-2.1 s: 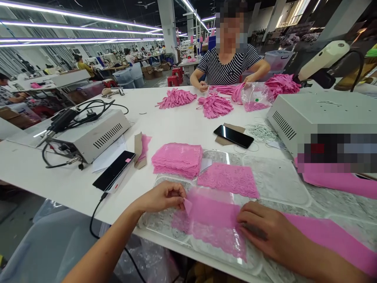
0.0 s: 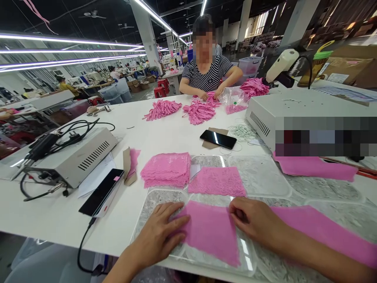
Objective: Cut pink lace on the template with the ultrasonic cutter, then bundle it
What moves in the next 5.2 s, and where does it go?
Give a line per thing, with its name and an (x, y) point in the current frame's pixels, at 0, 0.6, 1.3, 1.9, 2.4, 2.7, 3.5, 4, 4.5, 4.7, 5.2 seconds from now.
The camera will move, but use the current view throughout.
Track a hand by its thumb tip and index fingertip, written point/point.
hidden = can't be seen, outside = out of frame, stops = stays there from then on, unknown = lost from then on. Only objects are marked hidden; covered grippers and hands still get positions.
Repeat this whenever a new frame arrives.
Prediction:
pink sheer fabric piece: (210, 230) (303, 193) stops
left hand: (182, 232)/(190, 219) (206, 233)/(216, 228) (286, 253)/(293, 241) (305, 248)/(323, 228) (310, 247)/(320, 224) (336, 253)/(345, 235) (329, 252)/(348, 235) (328, 251)/(346, 233) (333, 253)/(344, 234) (331, 252)/(347, 234) (339, 254)/(346, 236)
right hand: (237, 214)/(235, 220) (282, 204)/(281, 213) outside outside/(369, 228) outside/(373, 227) outside/(371, 230) outside outside outside outside unknown

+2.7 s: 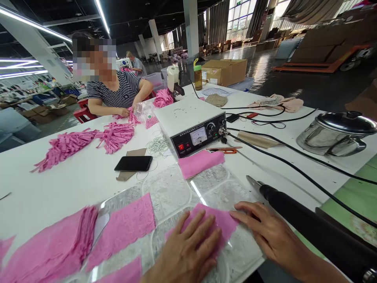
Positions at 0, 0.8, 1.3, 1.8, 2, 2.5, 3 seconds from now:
black handheld ultrasonic cutter: (312, 228) (312, 228) (312, 228) (312, 228) (314, 228) (331, 215) (317, 220)
right hand: (255, 222)/(230, 213) (257, 227)/(238, 223) (257, 227)/(239, 223) (271, 217)/(276, 201) (268, 208)/(286, 187) (346, 197)/(336, 188) (321, 204)/(308, 206)

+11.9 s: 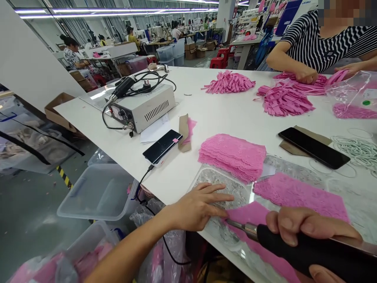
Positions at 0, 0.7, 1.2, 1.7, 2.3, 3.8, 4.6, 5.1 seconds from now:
black handheld ultrasonic cutter: (315, 252) (312, 250) (325, 243) (323, 241) outside outside outside (372, 242)
left hand: (209, 210)/(227, 218) (209, 211)/(227, 219) (211, 210)/(224, 218) (211, 211)/(225, 218) (239, 224)/(252, 224) (254, 233)/(260, 221) (222, 233)/(233, 221) (220, 236)/(231, 223)
right hand: (308, 258)/(308, 233) (302, 243)/(300, 245) (308, 236)/(311, 228) (299, 231)/(302, 228) outside (354, 210)/(362, 213) (341, 214)/(348, 216) (328, 217)/(330, 217)

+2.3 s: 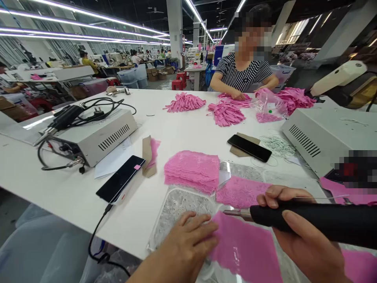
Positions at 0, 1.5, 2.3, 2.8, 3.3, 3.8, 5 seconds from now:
black handheld ultrasonic cutter: (312, 220) (301, 219) (289, 226) (279, 232) (326, 224) (356, 235) outside
left hand: (207, 248)/(219, 241) (222, 251)/(226, 234) (196, 265)/(204, 244) (194, 271)/(202, 249) (194, 262)/(203, 247) (231, 265)/(234, 242) (228, 268)/(229, 247)
right hand: (282, 205)/(286, 200) (269, 205)/(273, 206) (263, 213)/(267, 212) (255, 220)/(257, 218) (299, 211)/(299, 205) (313, 217)/(310, 211) (329, 221)/(327, 219)

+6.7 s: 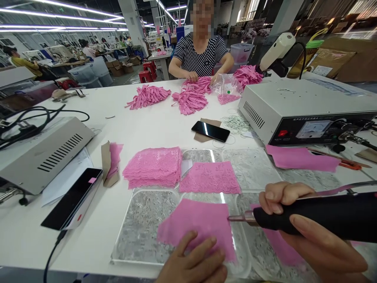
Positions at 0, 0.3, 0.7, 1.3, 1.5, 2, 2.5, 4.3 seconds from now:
black handheld ultrasonic cutter: (315, 218) (323, 219) (330, 244) (370, 236) outside outside outside hidden
left hand: (220, 271)/(224, 271) (222, 275)/(225, 271) outside/(228, 273) (227, 280)/(229, 269) (251, 271)/(249, 258) (287, 281)/(283, 253) outside/(284, 258) (292, 279)/(286, 262)
right hand: (294, 211)/(289, 206) (300, 216)/(296, 210) (319, 242)/(305, 234) (339, 228)/(327, 219) outside/(367, 199) (352, 200)/(347, 194) (350, 200)/(348, 196) unknown

